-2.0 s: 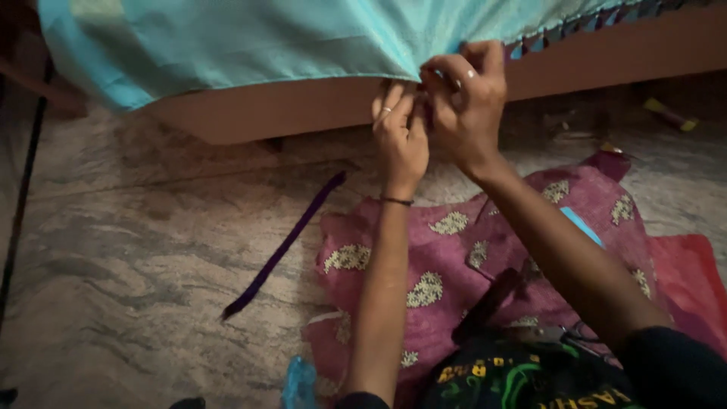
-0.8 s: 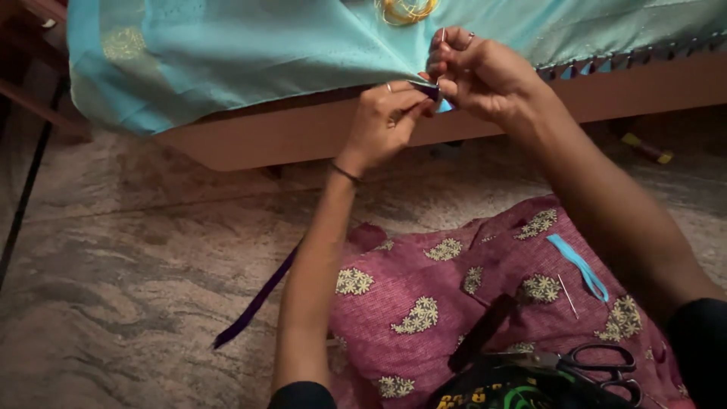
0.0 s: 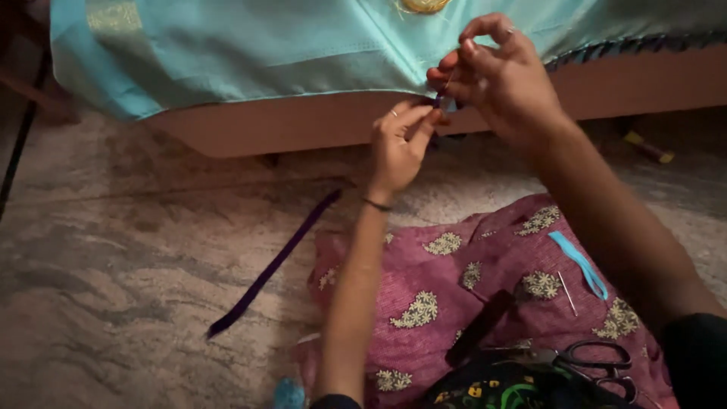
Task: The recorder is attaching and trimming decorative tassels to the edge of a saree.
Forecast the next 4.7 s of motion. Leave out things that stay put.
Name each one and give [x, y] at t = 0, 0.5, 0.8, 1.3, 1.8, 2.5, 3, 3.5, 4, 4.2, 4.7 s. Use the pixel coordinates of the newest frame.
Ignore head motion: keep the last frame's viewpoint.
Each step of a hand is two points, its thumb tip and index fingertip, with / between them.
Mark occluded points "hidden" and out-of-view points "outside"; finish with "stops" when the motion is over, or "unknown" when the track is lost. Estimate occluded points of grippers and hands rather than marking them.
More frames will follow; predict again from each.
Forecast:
purple tassel thread bundle: [436, 103] [450, 105] [448, 114] [444, 111] [440, 104] [435, 81] [428, 85] [428, 85] [436, 93] [439, 95] [443, 92]
light blue tassel thread bundle: [580, 265] [580, 265] [580, 265] [580, 265] [580, 265] [580, 265] outside [565, 139] [486, 158] [451, 126] [459, 142]
turquoise silk saree: [329, 48] [330, 54] [334, 56] [319, 48] [319, 40] [286, 30] [286, 30] [309, 38] [336, 28] [336, 30] [335, 38]
small sewing needle: [452, 76] hidden hidden hidden [565, 284] [565, 284] [565, 284] [565, 284] hidden hidden hidden
left hand: [439, 114]/[443, 113] [439, 107]/[446, 107] [442, 104]/[449, 104] [428, 105]/[442, 101] [424, 101]/[440, 101] [418, 109]/[412, 90] [385, 84]/[381, 67] [403, 68]/[406, 68] [439, 102]/[440, 105] [443, 103]/[442, 107] [445, 99]/[445, 108]
right hand: [466, 44]/[465, 39] [491, 110]/[495, 102] [484, 128]/[486, 120] [544, 281]/[535, 277] [526, 178]/[531, 171] [606, 269]/[618, 268] [622, 288]/[619, 272] [541, 169]/[535, 159] [460, 114]/[454, 101] [451, 104]/[446, 98] [450, 101]/[448, 95]

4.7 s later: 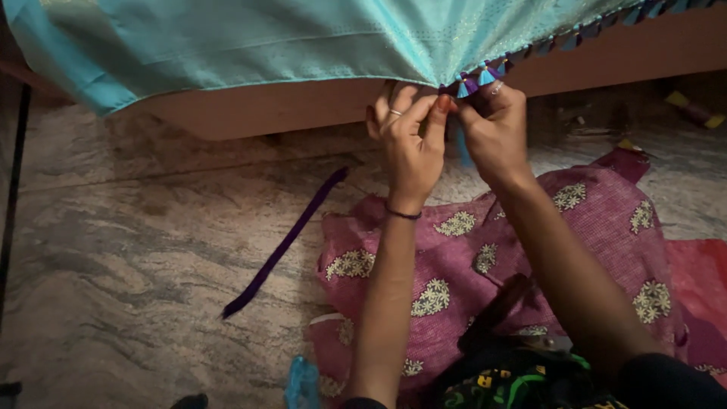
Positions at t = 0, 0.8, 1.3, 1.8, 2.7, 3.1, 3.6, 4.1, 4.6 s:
light blue tassel thread bundle: [463, 145] [451, 132] [454, 139] [454, 132] [451, 131] [451, 133] [452, 130] [453, 131] [454, 136]

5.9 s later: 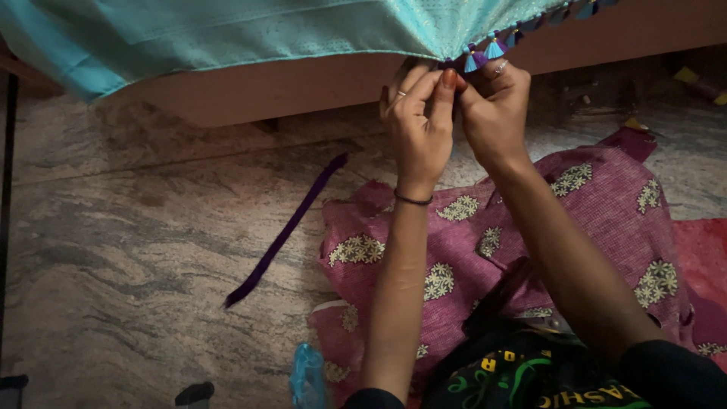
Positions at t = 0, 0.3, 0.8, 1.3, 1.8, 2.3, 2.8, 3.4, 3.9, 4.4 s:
light blue tassel thread bundle: [457, 114] [456, 113] [457, 112] [456, 125] [460, 109] hidden hidden hidden hidden [452, 83]
turquoise silk saree: [318, 27] [319, 27] [322, 24] [322, 29] [322, 25] outside outside [338, 3] [327, 2] outside
left hand: [453, 74]/[455, 85] [452, 75]/[456, 84] [452, 75]/[456, 84] [452, 74]/[456, 84] [453, 75]/[457, 81] [445, 96]/[442, 84] [436, 106]/[435, 83] [442, 96]/[442, 92] [431, 98]/[436, 84] [430, 90]/[442, 86]
right hand: [450, 72]/[450, 77] [452, 77]/[449, 74] [451, 76]/[450, 81] [449, 75]/[450, 80] [469, 72]/[470, 64] [442, 81]/[438, 75] [426, 109]/[430, 96] [448, 88]/[442, 77] [417, 66]/[402, 52] [453, 14]/[456, 8]

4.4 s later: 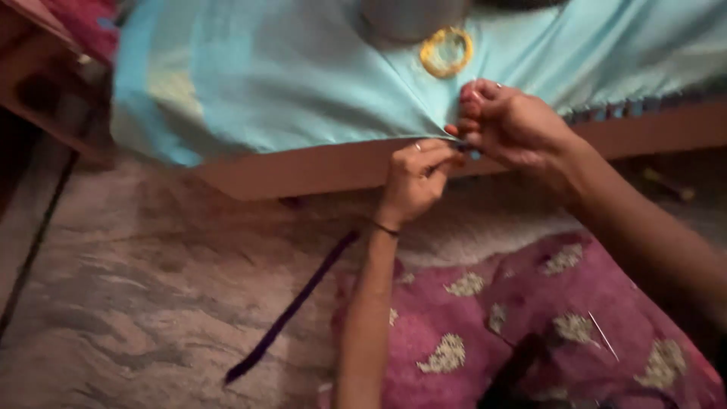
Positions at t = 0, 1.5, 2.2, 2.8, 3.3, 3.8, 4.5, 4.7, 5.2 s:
purple tassel thread bundle: hidden hidden [443, 173] [436, 175] [445, 177] [454, 179] [436, 151] stops
light blue tassel thread bundle: [468, 151] [485, 149] [443, 115] [435, 107] [436, 151] [445, 182] [449, 165] [452, 181] [462, 147]
turquoise silk saree: [363, 82] [373, 85] [346, 104] [349, 104] [322, 107] [349, 105] [332, 115] [334, 115] [339, 115]
left hand: [450, 156]/[460, 152] [457, 152]/[472, 146] [436, 155]/[449, 154] [425, 154]/[437, 148] [436, 155]/[439, 153] [445, 161]/[459, 159] [443, 161]/[449, 155] [439, 179]/[439, 161] [458, 130]/[465, 144]
right hand: [468, 100]/[470, 96] [508, 83]/[488, 95] unknown

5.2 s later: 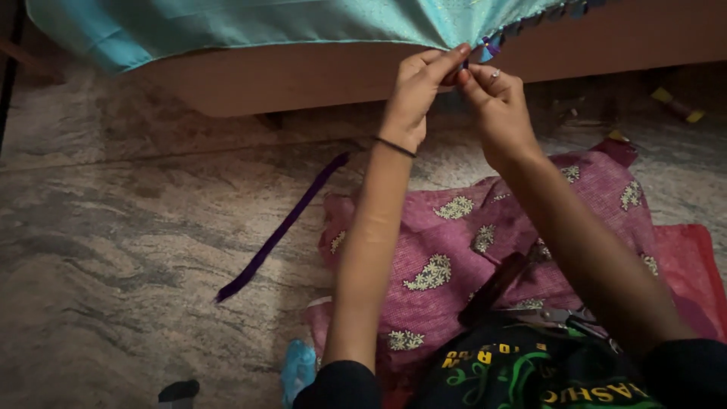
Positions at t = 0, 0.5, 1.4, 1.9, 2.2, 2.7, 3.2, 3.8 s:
purple tassel thread bundle: [440, 67] [443, 64] [459, 83] [449, 80] [443, 76] [438, 93] [433, 97] [444, 95]
light blue tassel thread bundle: [465, 66] [466, 91] [444, 84] [436, 80] [429, 93] [426, 95] [422, 100] [431, 94]
dark brown comb: [492, 289] [492, 289] [474, 307] [477, 303] [487, 251] [517, 87] [499, 99] [514, 100]
turquoise silk saree: [324, 23] [318, 22] [322, 18] [304, 22] [304, 27] [332, 15] [350, 5] outside
left hand: [461, 45]/[467, 63] [440, 29]/[459, 39] [447, 45]/[458, 51] [431, 40]/[441, 42] [435, 50]/[440, 57] [431, 57]/[439, 62] [428, 62]/[434, 68] [434, 61]/[440, 70]
right hand: [462, 73]/[450, 71] [478, 126]/[464, 132] [493, 303]/[480, 285] [497, 301]/[482, 292] [516, 140]/[489, 135] [495, 103]/[483, 92] [497, 113]/[478, 100] [518, 106]/[506, 89]

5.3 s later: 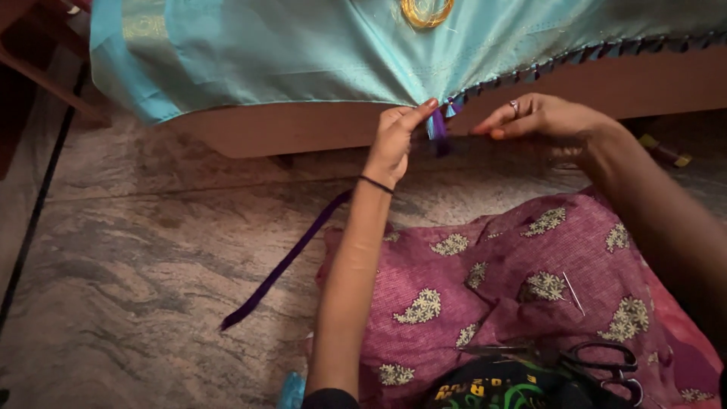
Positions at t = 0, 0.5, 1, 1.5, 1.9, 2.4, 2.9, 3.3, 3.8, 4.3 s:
purple tassel thread bundle: [440, 133] [440, 130] [440, 122] [442, 134] [437, 133] [432, 113] [431, 125] [428, 125] [426, 124] [421, 129]
light blue tassel thread bundle: [431, 127] [429, 128] [432, 111] [435, 121] [432, 130] hidden hidden hidden hidden hidden
dark brown comb: [494, 144] [490, 147] [464, 319] stops
turquoise silk saree: [358, 52] [349, 53] [335, 44] [340, 44] [347, 42] [350, 25] [354, 31] [356, 31] [372, 24] [380, 33]
left hand: [431, 104]/[439, 113] [435, 103]/[445, 113] [437, 116]/[447, 116] [431, 130]/[439, 131] [424, 112]/[433, 116] [434, 107]/[436, 107] [424, 102]/[422, 102] [422, 102]/[419, 100] stops
right hand: [499, 136]/[482, 130] [491, 148]/[480, 144] [478, 244]/[457, 237] [434, 104]/[425, 111] [433, 122]/[426, 129] [473, 91]/[470, 80] [467, 29]/[462, 30] [486, 48]/[482, 53] unknown

